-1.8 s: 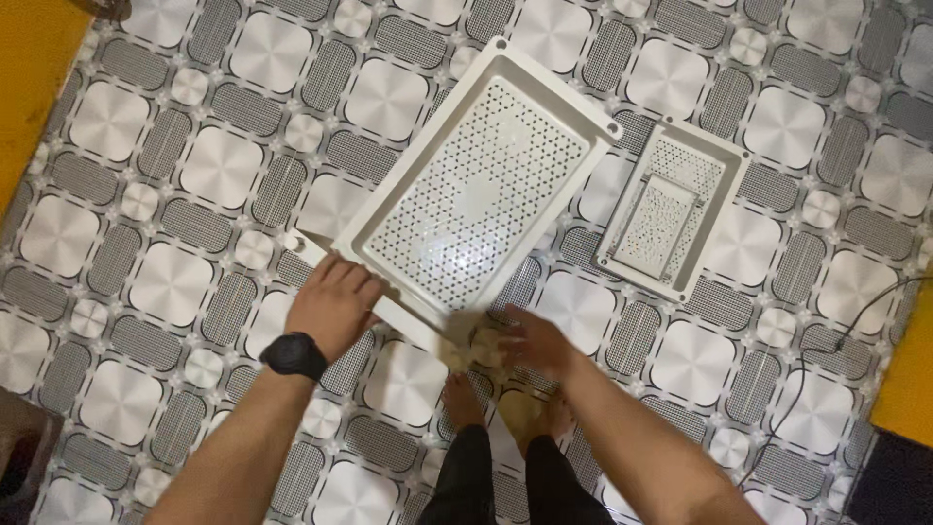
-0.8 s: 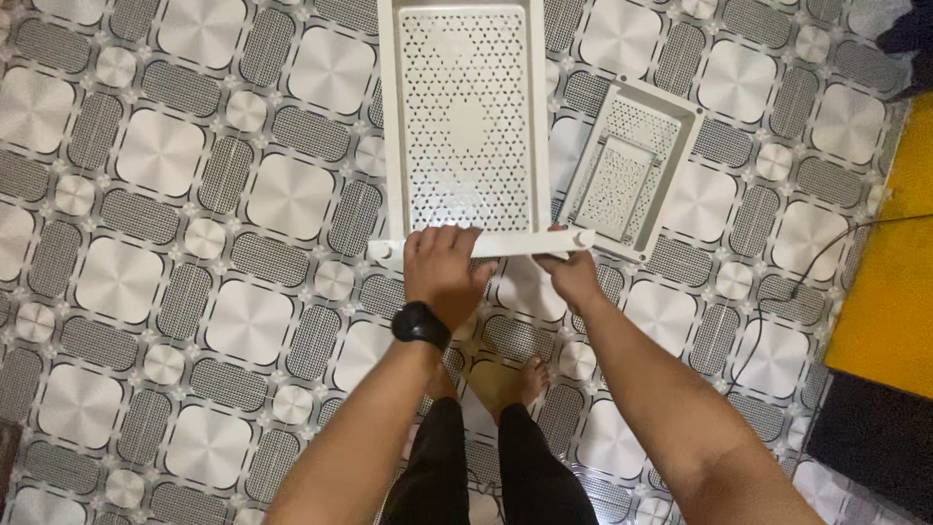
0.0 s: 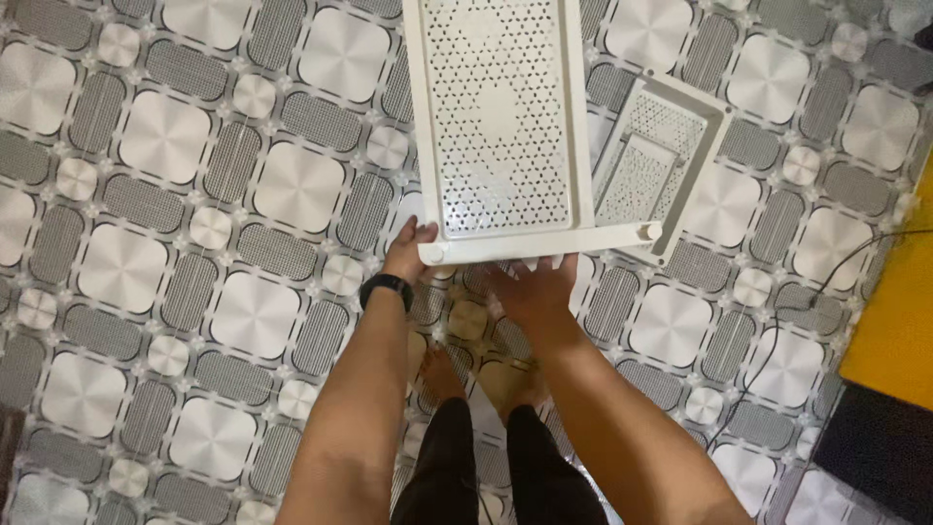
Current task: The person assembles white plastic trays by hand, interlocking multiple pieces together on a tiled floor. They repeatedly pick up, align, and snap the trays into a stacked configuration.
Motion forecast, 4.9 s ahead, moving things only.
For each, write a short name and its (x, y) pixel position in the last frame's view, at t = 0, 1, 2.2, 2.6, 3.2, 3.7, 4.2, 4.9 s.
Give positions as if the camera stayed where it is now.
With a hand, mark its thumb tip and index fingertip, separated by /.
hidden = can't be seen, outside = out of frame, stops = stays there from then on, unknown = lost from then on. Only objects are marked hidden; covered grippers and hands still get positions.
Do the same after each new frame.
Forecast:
white lattice side panel: (532, 249) (604, 137) (609, 153) (602, 150) (588, 204) (465, 270) (376, 297) (386, 297)
white plastic tiered tray rack: (499, 111) (448, 133) (452, 143) (443, 147) (447, 150) (418, 138) (408, 151) (419, 149)
left hand: (431, 234)/(414, 221) (519, 218)/(524, 239) (554, 240)/(544, 264) (550, 245)/(541, 264) (521, 267)/(522, 283) (364, 282)/(388, 274) (378, 282)/(403, 270) (293, 258)/(310, 247)
right hand: (561, 240)/(539, 234) (537, 250)/(561, 251) (570, 243)/(577, 247) (567, 238)/(566, 253) (572, 309)/(579, 276) (574, 206)/(546, 223) (466, 299)/(471, 282) (475, 302)/(483, 303)

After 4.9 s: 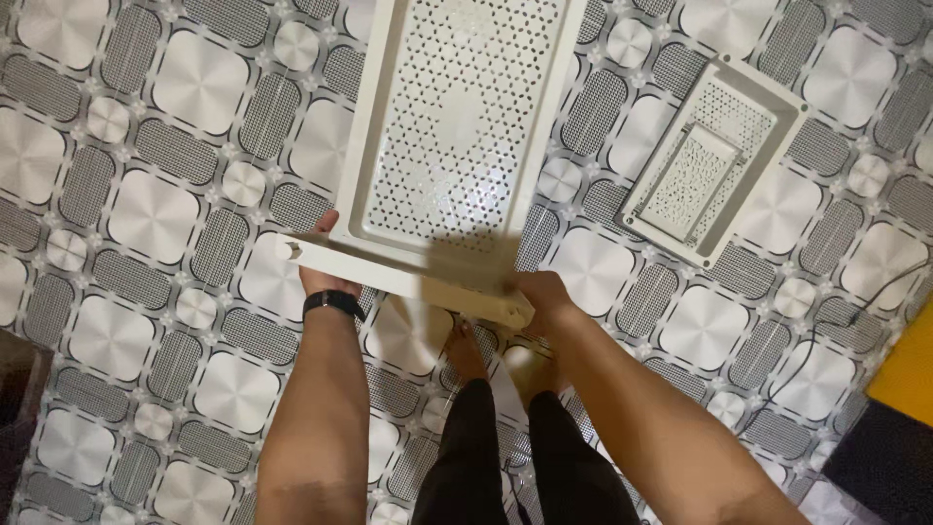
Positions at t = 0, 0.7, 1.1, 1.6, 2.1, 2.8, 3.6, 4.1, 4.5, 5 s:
white lattice side panel: (411, 277) (482, 248) (596, 188) (654, 142) (644, 143) (639, 148) (651, 185) (655, 186) (694, 220) (671, 212)
white plastic tiered tray rack: (458, 120) (474, 98) (497, 88) (509, 77) (506, 80) (508, 74) (513, 64) (503, 58) (535, 68) (525, 52)
left hand: (315, 230)/(333, 218) (383, 241)/(393, 231) (482, 240)/(491, 229) (532, 244)/(551, 202) (550, 235)/(551, 201) (553, 237)/(549, 199) (599, 226)/(572, 198) (594, 221)/(584, 229) (633, 236)/(626, 198) (599, 210)/(613, 150)
right hand: (504, 289)/(511, 290) (569, 217)/(560, 219) (655, 188)/(629, 196) (586, 232)/(563, 233) (576, 222)/(566, 209) (575, 228)/(563, 217) (614, 265)/(579, 266) (650, 311)/(627, 298) (656, 307)/(641, 302) (652, 269)/(650, 263)

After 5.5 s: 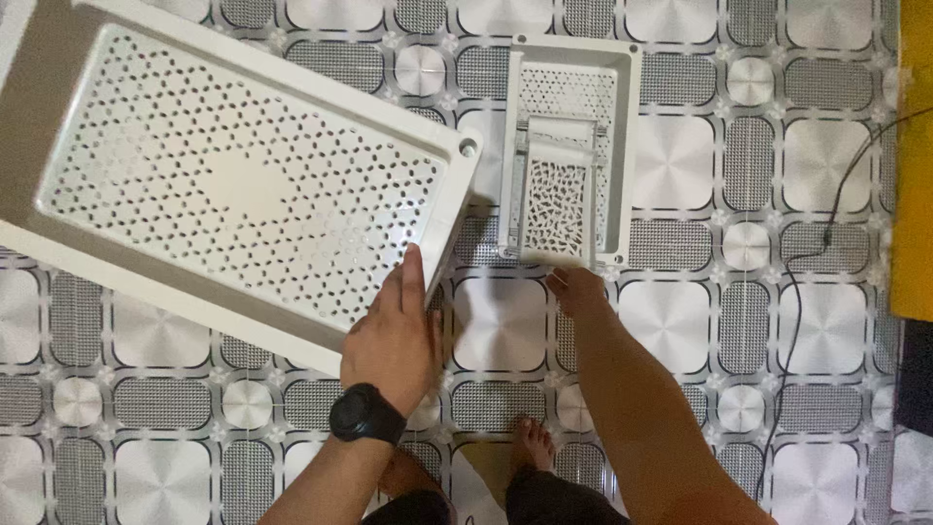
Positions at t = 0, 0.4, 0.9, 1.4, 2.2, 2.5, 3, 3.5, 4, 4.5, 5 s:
white lattice side panel: (557, 206) (549, 180) stops
white plastic tiered tray rack: (241, 182) (237, 188) (266, 209) (274, 224) (355, 415) outside outside outside outside outside outside
left hand: (434, 315)/(406, 249) (426, 317)/(400, 250) (372, 386)/(369, 334) (255, 415)/(201, 415) (210, 473)/(200, 447) outside unknown
right hand: (553, 268)/(559, 264) (510, 202)/(509, 191) (448, 284)/(476, 264) (398, 378)/(399, 347) (536, 372)/(521, 420) (624, 469)/(595, 460) unknown

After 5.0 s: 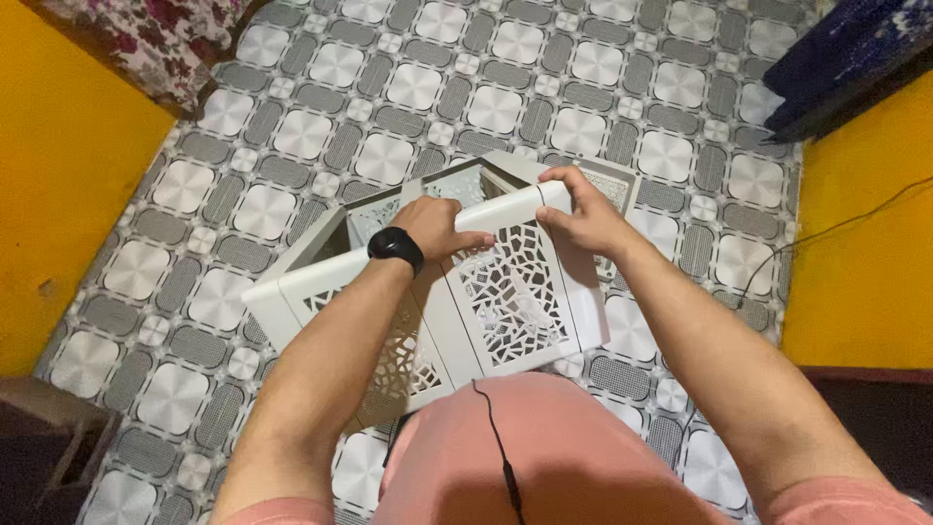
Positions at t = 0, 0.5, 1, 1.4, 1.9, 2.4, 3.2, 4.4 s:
white plastic tiered tray rack: (440, 284) (446, 288) (443, 275) (442, 271) (437, 271) (434, 260) (416, 157) (460, 186)
left hand: (492, 247)/(452, 229) (492, 251)/(455, 230) (468, 226)/(438, 212) (458, 221)/(431, 207) (457, 227)/(425, 207) (490, 266)/(445, 244) (430, 182)/(346, 159) (467, 264)/(403, 235)
right hand: (537, 212)/(540, 179) (539, 220)/(559, 174) (577, 300)/(582, 264) (571, 298)/(583, 264) (572, 281)/(577, 255) (544, 178)/(537, 195) (566, 224)/(561, 183) (420, 165)/(436, 141)

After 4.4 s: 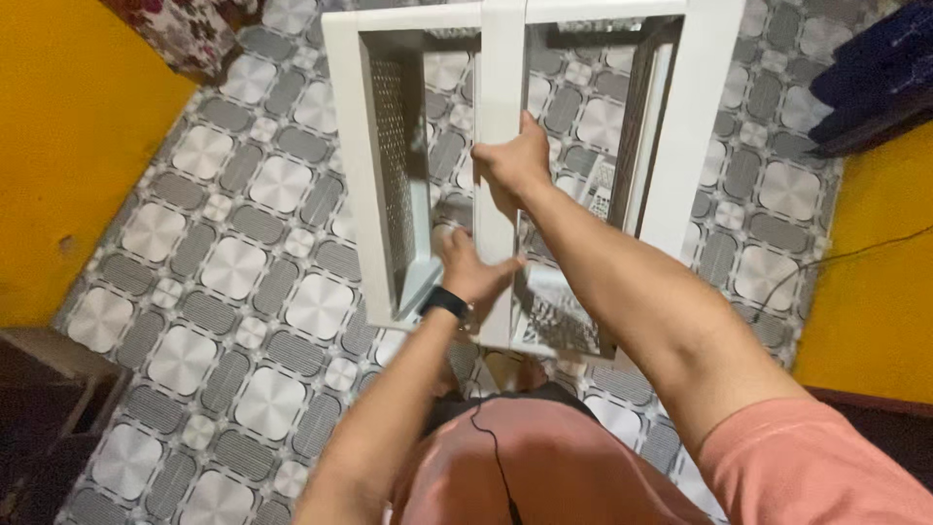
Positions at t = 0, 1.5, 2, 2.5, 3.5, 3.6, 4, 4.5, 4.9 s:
white plastic tiered tray rack: (518, 175) (507, 210) (496, 248) (470, 245) (473, 258) (473, 260) (461, 260) stops
left hand: (511, 257)/(448, 218) (519, 119)/(462, 98) (510, 165)/(473, 150) (510, 202)/(465, 175) (494, 227)/(447, 202) (493, 223)/(446, 201) (488, 209)/(435, 194) (477, 210)/(427, 194) (471, 231)/(422, 210)
right hand: (480, 147)/(499, 123) (504, 330)/(509, 298) (506, 361)/(512, 326) (573, 407)/(566, 368) (552, 188)/(583, 133) (554, 188)/(592, 114) (592, 283)/(606, 233) (599, 292)/(615, 242) (617, 260)/(622, 234)

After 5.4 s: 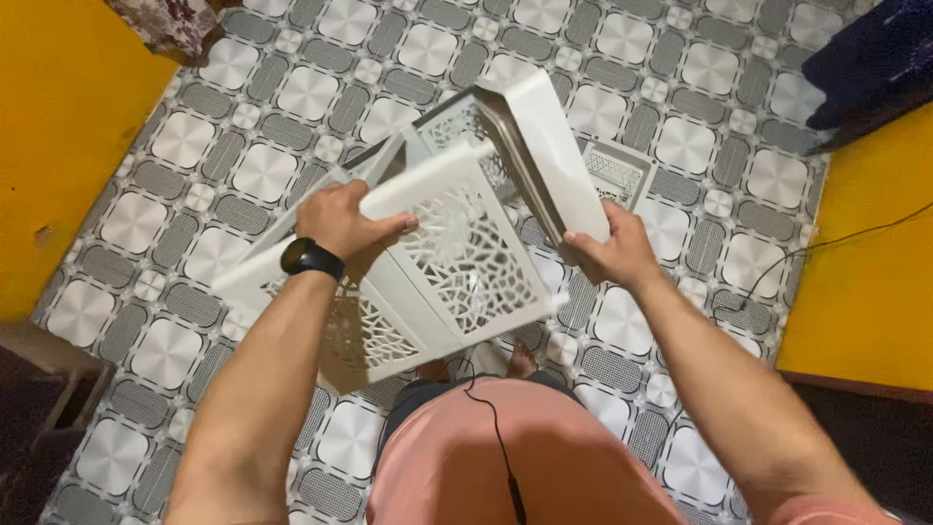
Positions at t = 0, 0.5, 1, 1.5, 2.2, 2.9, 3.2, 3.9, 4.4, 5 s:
white plastic tiered tray rack: (417, 241) (424, 243) (441, 229) (436, 175) (420, 140) (435, 191) (435, 206) stops
left hand: (412, 225)/(364, 207) (418, 225)/(371, 207) (414, 240)/(367, 223) (394, 232)/(362, 214) (363, 239)/(359, 228) (424, 282)/(402, 286) (400, 231)/(385, 247) (354, 166)/(344, 170) stops
right hand: (574, 240)/(580, 219) (575, 257)/(576, 230) (641, 229)/(581, 257) (547, 227)/(530, 230) (474, 210)/(472, 213) (502, 245)/(507, 246) (491, 182)/(510, 177) (430, 118)/(442, 95) (431, 110)/(439, 99) (438, 115)/(438, 107)

